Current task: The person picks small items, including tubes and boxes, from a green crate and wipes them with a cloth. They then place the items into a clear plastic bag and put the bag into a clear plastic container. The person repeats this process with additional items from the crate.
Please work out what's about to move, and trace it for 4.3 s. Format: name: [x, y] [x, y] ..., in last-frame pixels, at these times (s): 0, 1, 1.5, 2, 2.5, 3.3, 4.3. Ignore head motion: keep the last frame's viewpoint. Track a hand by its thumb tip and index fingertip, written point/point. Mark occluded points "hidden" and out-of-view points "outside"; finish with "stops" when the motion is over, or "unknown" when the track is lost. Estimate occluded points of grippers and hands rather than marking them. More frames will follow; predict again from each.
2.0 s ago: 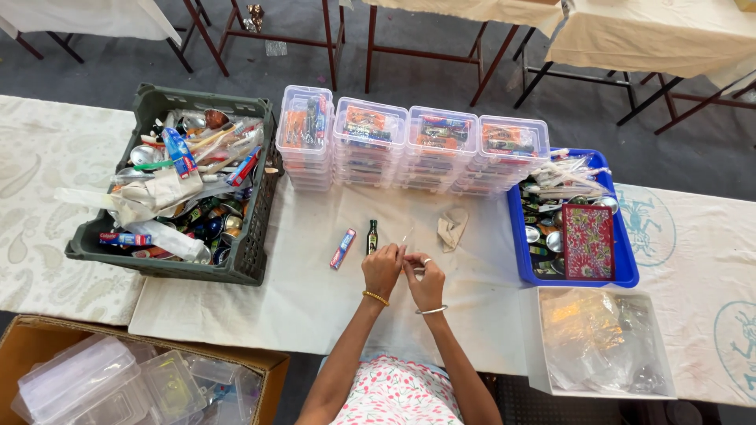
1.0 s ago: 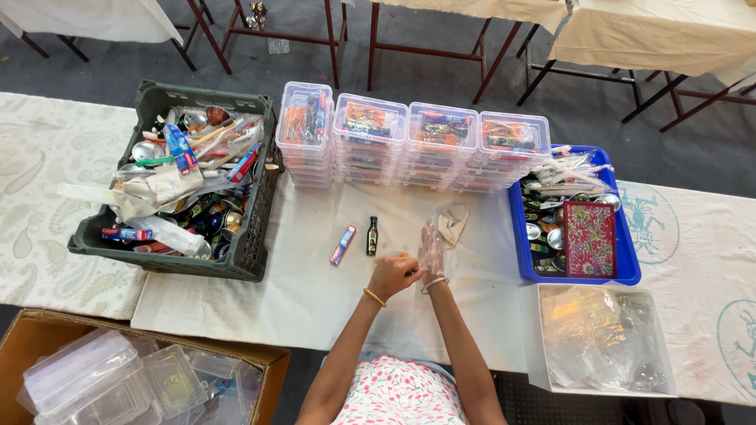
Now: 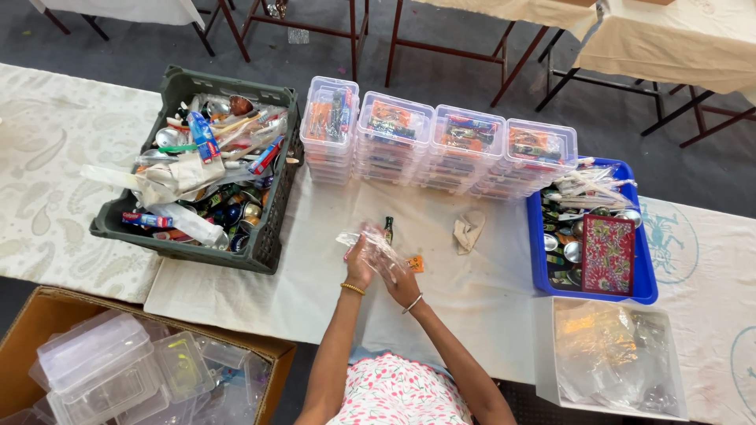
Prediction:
blue and red toothpaste box: hidden [414, 232] [431, 241] [429, 243] [435, 242] [435, 244] [421, 245]
clear plastic bag: [373, 249] [352, 233] [370, 214] [365, 218] [362, 224] [372, 219] [385, 222]
left hand: [360, 234]/[372, 221] [323, 223]/[344, 214] [349, 218]/[367, 206] [364, 221]/[370, 209] [379, 227]/[381, 227] [387, 230]/[387, 230] [397, 236]/[407, 231]
right hand: [380, 269]/[377, 256] [413, 252]/[420, 238] [436, 254]/[445, 245] [432, 255]/[439, 246] [437, 253]/[444, 245] [437, 252]/[443, 245] [426, 258]/[431, 252]

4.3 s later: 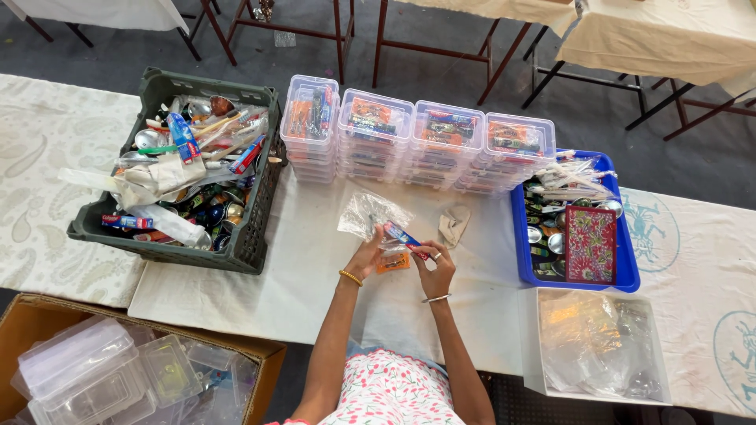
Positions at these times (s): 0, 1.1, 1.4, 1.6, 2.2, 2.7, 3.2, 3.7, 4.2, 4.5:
blue and red toothpaste box: [406, 240] [399, 244] [398, 249] [385, 248] [381, 243] [338, 244] [341, 249] [345, 249] [351, 245] [358, 244]
small dark green bottle: [375, 229] [375, 229] [375, 229] [375, 229] [375, 229] [375, 229] [389, 237] [396, 242] [421, 234] [408, 236]
clear plastic bag: [372, 218] [387, 238] [380, 247] [386, 236] [394, 240] [351, 232] [352, 237] [353, 237] [360, 231] [368, 229]
left hand: [383, 231]/[394, 227] [384, 245]/[382, 241] [369, 238]/[365, 230] [358, 232]/[365, 229] [385, 241]/[386, 236] [349, 237]/[344, 233] [346, 240]/[343, 237] [345, 240]/[348, 238] [349, 238]/[351, 233] [355, 236]/[358, 232]
right hand: [412, 253]/[417, 246] [407, 256]/[410, 247] [401, 257]/[403, 248] [401, 260]/[400, 248] [387, 265]/[393, 250] [387, 257]/[386, 249] [395, 262]/[406, 260] [390, 259]/[402, 251] [425, 231]/[422, 233] [412, 234]/[413, 234]

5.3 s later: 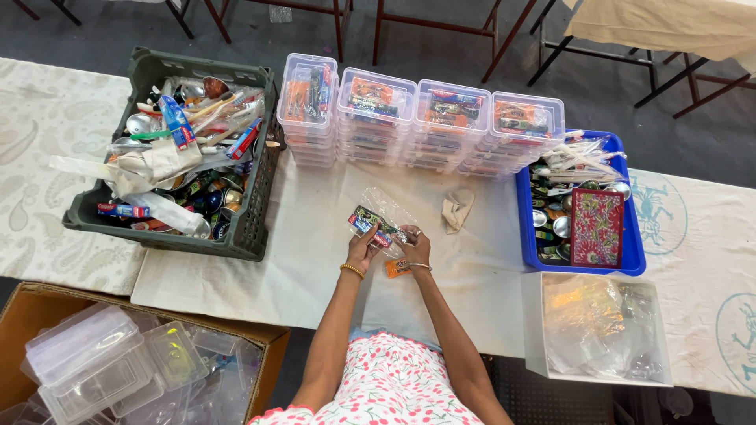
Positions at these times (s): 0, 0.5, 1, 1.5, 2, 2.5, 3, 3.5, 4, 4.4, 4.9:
blue and red toothpaste box: [369, 231] [362, 239] [361, 242] [361, 240] [365, 238] [370, 235] [376, 239] [369, 237] [378, 236] [380, 239] [375, 255]
small dark green bottle: [378, 223] [364, 229] [364, 231] [364, 227] [370, 227] [375, 226] [382, 228] [375, 229] [385, 233] [388, 251] [387, 257]
orange sachet: [397, 268] [400, 266] [425, 230] [419, 224] [421, 220] [404, 225] [395, 225] [384, 227] [393, 245] [403, 263] [404, 273]
clear plastic bag: [383, 220] [376, 229] [368, 231] [369, 227] [373, 227] [382, 224] [385, 227] [376, 230] [381, 234] [392, 246] [391, 253]
left hand: [375, 225]/[377, 221] [366, 229]/[364, 231] [367, 233]/[367, 231] [366, 230]/[366, 224] [373, 232]/[369, 229] [377, 230]/[375, 225] [385, 233]/[384, 228] [373, 230]/[374, 229] [369, 222]/[387, 233] [394, 243]/[384, 220] [391, 240]/[391, 231]
right hand: [392, 235]/[399, 227] [399, 270]/[405, 255] [425, 236]/[425, 235] [420, 233]/[421, 233] [420, 232]/[427, 224] [412, 232]/[420, 227] [405, 233]/[410, 229] [429, 233]/[430, 223] [403, 233]/[399, 226] [406, 233]/[401, 237] [402, 241]/[398, 234]

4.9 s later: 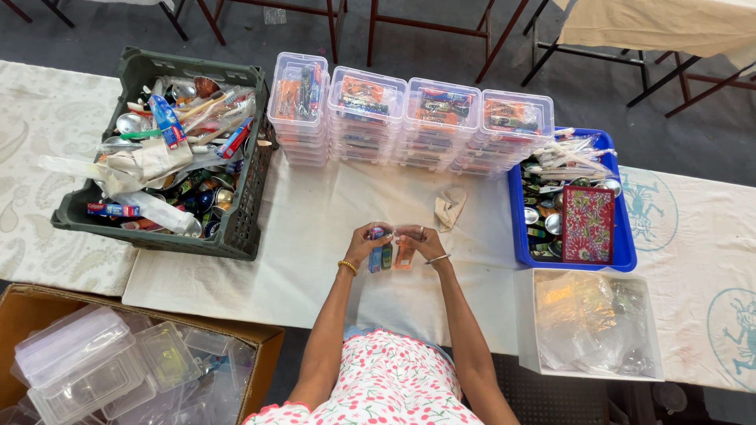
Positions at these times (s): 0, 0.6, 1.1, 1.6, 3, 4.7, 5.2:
blue and red toothpaste box: [376, 251] [372, 252] [375, 252] [378, 248] hidden [405, 266] [399, 270]
small dark green bottle: [387, 253] [385, 251] [387, 250] [390, 247] hidden [407, 252] [400, 256]
orange sachet: [404, 253] [404, 256] [407, 256] [409, 252] hidden [410, 236] [404, 240]
clear plastic bag: [391, 249] [389, 250] [390, 249] [395, 247] [386, 229] [409, 250] [401, 254]
left hand: [391, 236]/[391, 228] [382, 230]/[383, 221] [378, 225]/[379, 221] [374, 224]/[371, 229] [387, 233]/[382, 222] unknown
right hand: [402, 237]/[398, 230] [403, 233]/[397, 229] [405, 236]/[399, 228] [414, 239]/[406, 234] [391, 228]/[407, 216] [423, 253]/[423, 249] [416, 256]/[417, 253]

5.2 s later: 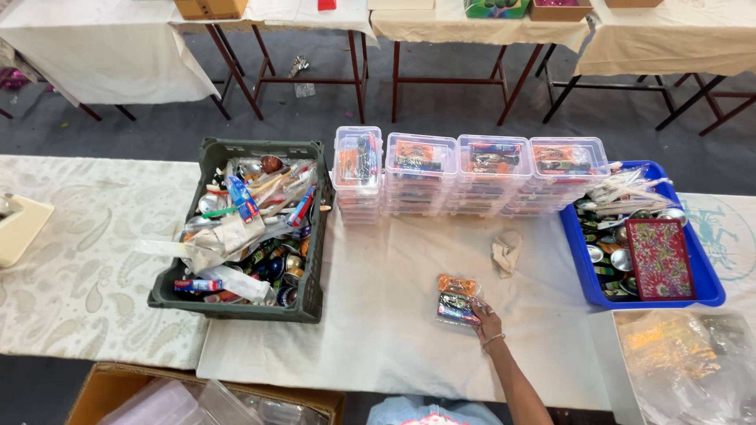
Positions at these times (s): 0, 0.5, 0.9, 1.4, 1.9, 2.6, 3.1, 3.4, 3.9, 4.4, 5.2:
blue and red toothpaste box: [457, 318] [457, 309] [465, 308] [495, 285] [501, 279] [500, 271] [490, 275] [474, 293] [465, 296] [465, 301] [465, 303]
small dark green bottle: [456, 303] [456, 295] [463, 294] [494, 273] [502, 268] [502, 259] [490, 262] [470, 281] [460, 285] [463, 293] [463, 294]
orange sachet: [457, 286] [455, 280] [461, 278] [494, 259] [504, 256] [505, 247] [491, 250] [466, 265] [453, 273] [451, 280] [453, 283]
clear plastic bag: [457, 301] [456, 294] [463, 293] [494, 273] [502, 268] [502, 259] [491, 261] [469, 278] [460, 284] [459, 290] [459, 291]
clear hinged plastic container: hidden hidden [247, 352] [446, 312] [447, 286] [464, 286] [471, 281] [474, 281] [473, 289] stops
right hand: [474, 301]/[473, 298] [472, 295]/[470, 291] [478, 292]/[476, 288] [510, 272]/[509, 265] [518, 267]/[518, 260] [516, 255]/[518, 251] [504, 258]/[506, 252] [485, 270]/[482, 264] [472, 275]/[469, 270] [464, 283]/[464, 281] [475, 302]/[459, 279]

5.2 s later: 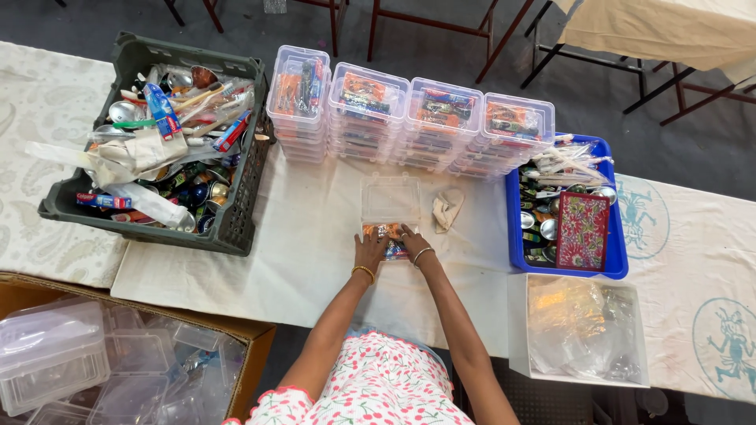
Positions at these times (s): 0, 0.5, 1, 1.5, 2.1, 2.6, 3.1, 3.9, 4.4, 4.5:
left hand: [382, 255]/[386, 233] [370, 248]/[381, 236] [374, 254]/[377, 238] [368, 250]/[362, 221] [372, 237]/[367, 219] [376, 250]/[377, 229] [376, 250]/[378, 227] [381, 253]/[376, 226] [374, 252]/[375, 226] [375, 253]/[375, 227]
right hand: [408, 252]/[396, 229] [411, 257]/[398, 237] [405, 237]/[407, 224] [415, 213]/[428, 196] [404, 265]/[407, 239] stops

